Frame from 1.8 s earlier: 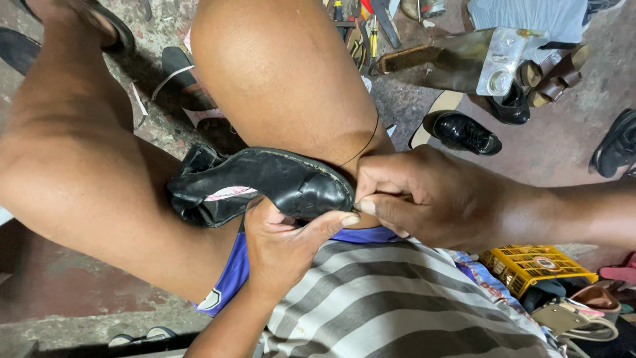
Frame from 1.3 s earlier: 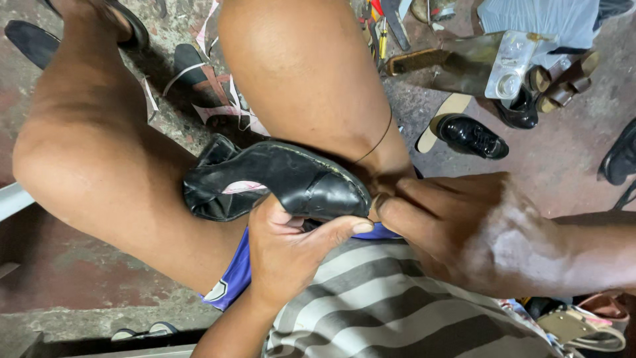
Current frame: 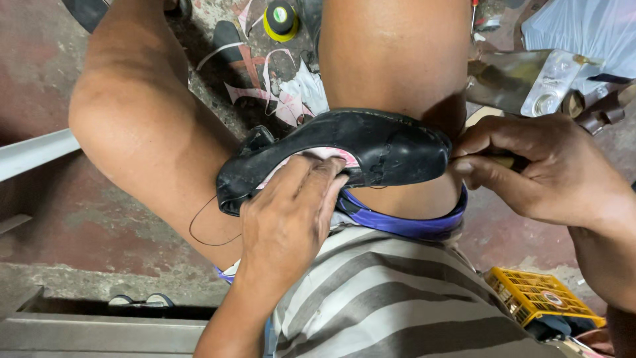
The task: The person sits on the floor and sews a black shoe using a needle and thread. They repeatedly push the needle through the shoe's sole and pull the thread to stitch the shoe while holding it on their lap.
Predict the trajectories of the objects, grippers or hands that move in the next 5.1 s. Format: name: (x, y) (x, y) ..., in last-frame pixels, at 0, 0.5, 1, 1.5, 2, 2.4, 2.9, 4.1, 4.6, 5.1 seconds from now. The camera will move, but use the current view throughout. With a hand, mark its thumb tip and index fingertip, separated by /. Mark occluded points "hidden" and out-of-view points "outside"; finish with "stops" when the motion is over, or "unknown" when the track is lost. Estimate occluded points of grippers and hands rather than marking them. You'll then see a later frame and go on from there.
black leather shoe with pink insole: (333, 149) (336, 151) (333, 160) (323, 148) (318, 144) (316, 148) (315, 145) (326, 150) (322, 150) (320, 145)
wooden-handled stitching awl needle: (495, 160) (496, 164) (489, 173) (460, 169) (435, 168) (430, 171) (425, 171) hidden (427, 171) (454, 161)
black sewing thread: (193, 227) (194, 224) (213, 206) (437, 136) (436, 138) (439, 143) (437, 141) (451, 141) (442, 135) (437, 134)
left hand: (345, 182)/(338, 159) (335, 182)/(328, 168) (295, 225)/(293, 214) (336, 170)/(330, 177) (346, 172)/(339, 185) (350, 179)/(338, 191) (348, 176)/(341, 188) (346, 183)/(335, 192) (343, 182)/(339, 190) (329, 176)/(326, 184)
right hand: (464, 170)/(462, 160) (458, 175)/(458, 164) (468, 188)/(450, 170) (460, 179)/(443, 160) (485, 177)/(458, 175) (491, 208)/(463, 181) (468, 198)/(446, 179) (462, 205)/(447, 168) (435, 187)/(450, 170) (436, 182)/(466, 160)

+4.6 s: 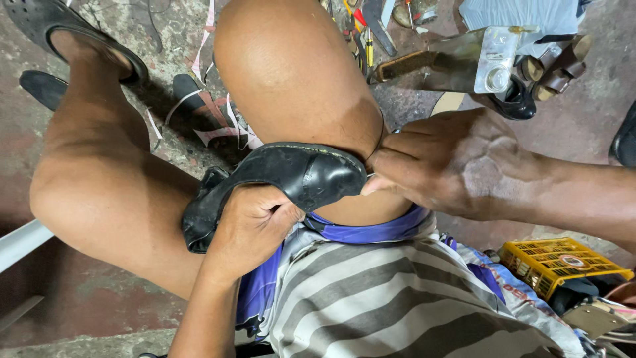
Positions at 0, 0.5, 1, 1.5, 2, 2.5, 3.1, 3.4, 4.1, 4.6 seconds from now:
black leather shoe with pink insole: (274, 177) (270, 174) (280, 176) (288, 169) (290, 152) (290, 178) (281, 189) (284, 183) (281, 190) (286, 176)
wooden-handled stitching awl needle: (373, 175) (394, 160) (416, 143) (406, 157) (395, 171) (465, 164) hidden hidden (416, 179) (401, 169)
black sewing thread: (381, 137) (373, 138) (377, 180) (385, 183) (354, 175) (408, 188) (378, 164) (381, 171) (384, 169) (385, 163)
left hand: (301, 203)/(301, 211) (284, 200)/(285, 208) (316, 227)/(294, 216) (380, 176)/(375, 163) (323, 191)/(305, 170) (383, 196)/(404, 139) (397, 217)/(368, 129) (404, 208)/(363, 121) (272, 243)/(243, 216) (285, 222)/(282, 232)
right hand: (384, 188)/(393, 169) (376, 186)/(403, 157) (413, 174)/(456, 153) (395, 205)/(408, 178) (361, 193)/(367, 184) (447, 191)/(436, 196) (539, 36)/(516, 38) (472, 119)/(442, 106) (397, 208)/(376, 140) (358, 193)/(353, 138)

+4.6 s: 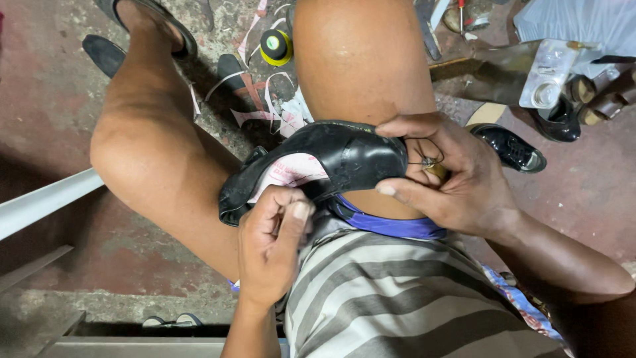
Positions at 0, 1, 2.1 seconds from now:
black leather shoe with pink insole: (316, 162) (314, 159) (295, 168)
black sewing thread: (417, 161) (173, 219) hidden
left hand: (309, 206)/(305, 216) (322, 178)/(311, 167) (276, 203)/(259, 209)
right hand: (385, 188)/(389, 132) (378, 188)/(384, 133) (408, 174)/(409, 175)

